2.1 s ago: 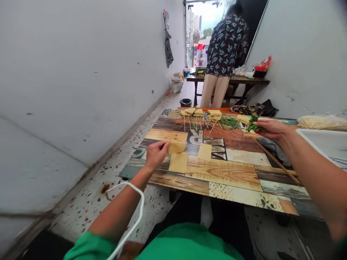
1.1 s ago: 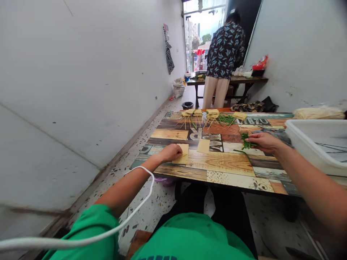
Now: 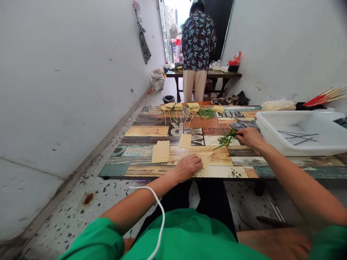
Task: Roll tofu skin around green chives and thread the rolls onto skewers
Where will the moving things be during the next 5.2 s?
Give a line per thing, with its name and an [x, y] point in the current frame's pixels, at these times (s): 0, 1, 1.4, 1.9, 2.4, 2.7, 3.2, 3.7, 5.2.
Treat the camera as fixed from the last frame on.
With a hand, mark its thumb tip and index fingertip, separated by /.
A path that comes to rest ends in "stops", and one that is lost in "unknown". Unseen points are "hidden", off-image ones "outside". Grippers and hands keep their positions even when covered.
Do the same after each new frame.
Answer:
bunch of green chives: [227, 139] [224, 140] [219, 143] [226, 139] stops
small sprig of green chives: hidden hidden hidden [223, 130] [210, 142] [199, 151] [201, 160] stops
left hand: [201, 168]/[199, 169] [200, 168]/[200, 170] [200, 168]/[200, 170] [201, 168]/[201, 170] [200, 170]/[200, 171] [191, 160]/[193, 156] [196, 161]/[198, 158] [200, 161]/[202, 158] [196, 157]/[199, 159]
right hand: [235, 136]/[234, 137] [227, 138]/[225, 139] [224, 146]/[224, 148] [223, 133]/[229, 134] unknown

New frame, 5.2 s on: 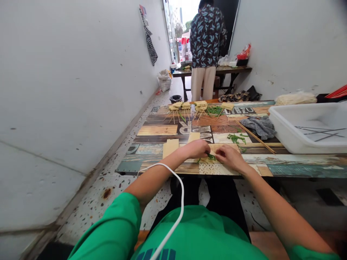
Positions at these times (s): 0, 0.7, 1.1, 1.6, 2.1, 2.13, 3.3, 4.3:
small sprig of green chives: [211, 157] [209, 151] [210, 146] [212, 142] [215, 151] stops
left hand: [206, 154]/[208, 157] [203, 150]/[205, 152] [213, 151]/[212, 147] [216, 140]/[213, 142] unknown
right hand: [217, 154]/[216, 155] [212, 148]/[212, 152] [212, 148]/[211, 153] [213, 146]/[210, 146] [217, 151]/[217, 151] [218, 151]/[215, 148] [215, 153]/[214, 155] [214, 155]/[213, 153]

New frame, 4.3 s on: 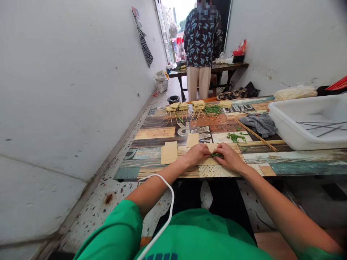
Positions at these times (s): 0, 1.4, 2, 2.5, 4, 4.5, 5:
left hand: [211, 156]/[213, 158] [210, 155]/[212, 154] [210, 155]/[211, 157] [209, 156]/[210, 158] [213, 161]/[211, 162] stops
right hand: [214, 156]/[213, 155] [215, 154]/[214, 156] [214, 154]/[214, 156] [211, 158]/[212, 159] [215, 158]/[214, 161] [216, 111]/[215, 110] [216, 105]/[215, 107]

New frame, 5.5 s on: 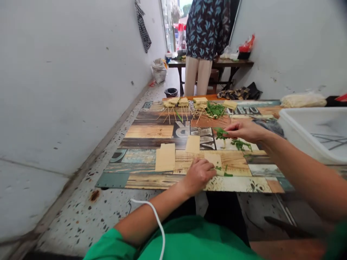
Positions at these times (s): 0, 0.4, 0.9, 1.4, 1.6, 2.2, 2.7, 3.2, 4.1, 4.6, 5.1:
small handful of green chives: [220, 133] [212, 160] [213, 169] [219, 168] [220, 169] [219, 170] [220, 171] [218, 172] hidden hidden hidden
left hand: [215, 175]/[214, 175] [216, 176]/[214, 175] [215, 175]/[214, 174] [216, 177]/[216, 174] [215, 174]/[218, 171] [212, 170]/[215, 171] [212, 169]/[218, 168] [212, 168]/[216, 171] [217, 179]/[215, 176] [214, 175]/[215, 174] [215, 177]/[212, 174]
right hand: [221, 136]/[224, 139] [213, 164]/[217, 168] [216, 173]/[213, 171] [221, 174]/[221, 177] [222, 176]/[222, 179] [220, 179]/[219, 180] [222, 179]/[218, 181] [223, 179]/[220, 180] [221, 175]/[220, 177] [218, 179]/[215, 177] [216, 177]/[216, 178]

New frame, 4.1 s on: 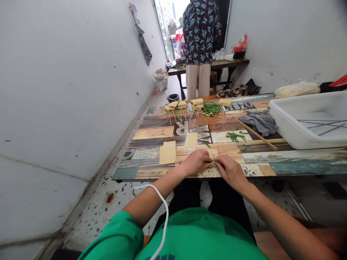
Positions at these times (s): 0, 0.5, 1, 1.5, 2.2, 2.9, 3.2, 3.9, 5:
pale yellow tofu skin sheet: [213, 157] [212, 158] [211, 156] [212, 157] [212, 156] [212, 158] [212, 157] [211, 156] [213, 149]
left hand: [213, 166]/[212, 164] [211, 163]/[212, 163] [212, 165]/[210, 163] [213, 163]/[209, 166] [213, 163]/[210, 165] [212, 161]/[211, 163] [213, 163]/[209, 163] [212, 160]/[209, 160] [213, 154]/[210, 154]
right hand: [216, 162]/[215, 164] [213, 166]/[211, 164] [212, 164]/[212, 165] [213, 164]/[213, 165] [212, 162]/[213, 164] [212, 162]/[213, 163] [211, 160]/[213, 164] [212, 159]/[213, 161] [214, 153]/[213, 154]

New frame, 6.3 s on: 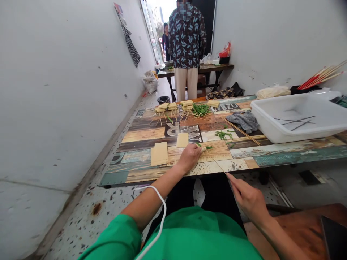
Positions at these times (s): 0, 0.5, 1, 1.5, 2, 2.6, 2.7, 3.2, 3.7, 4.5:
pale yellow tofu skin sheet: [202, 149] [202, 149] [202, 149] [202, 149] [202, 148] [208, 136] [212, 135] [216, 142] stops
bamboo skewer: [222, 170] [222, 172] [221, 171] [219, 169] [213, 162] [223, 147] [227, 144] [230, 143] [230, 143] hidden
left hand: [203, 150]/[200, 154] [203, 149]/[200, 154] [202, 149]/[199, 155] [202, 149]/[199, 155] [203, 150]/[199, 154] [206, 141]/[206, 142] [210, 140]/[210, 141] [198, 153]/[199, 145] [168, 157]/[168, 151] [181, 147]/[183, 147]
right hand: [233, 184]/[225, 173] [238, 194]/[228, 181] [235, 191]/[227, 181] [232, 186]/[225, 178] [220, 174]/[215, 166] [232, 158]/[225, 151] [238, 154]/[231, 148] [236, 148]/[233, 145] [208, 112]/[208, 112] [205, 104]/[207, 107]

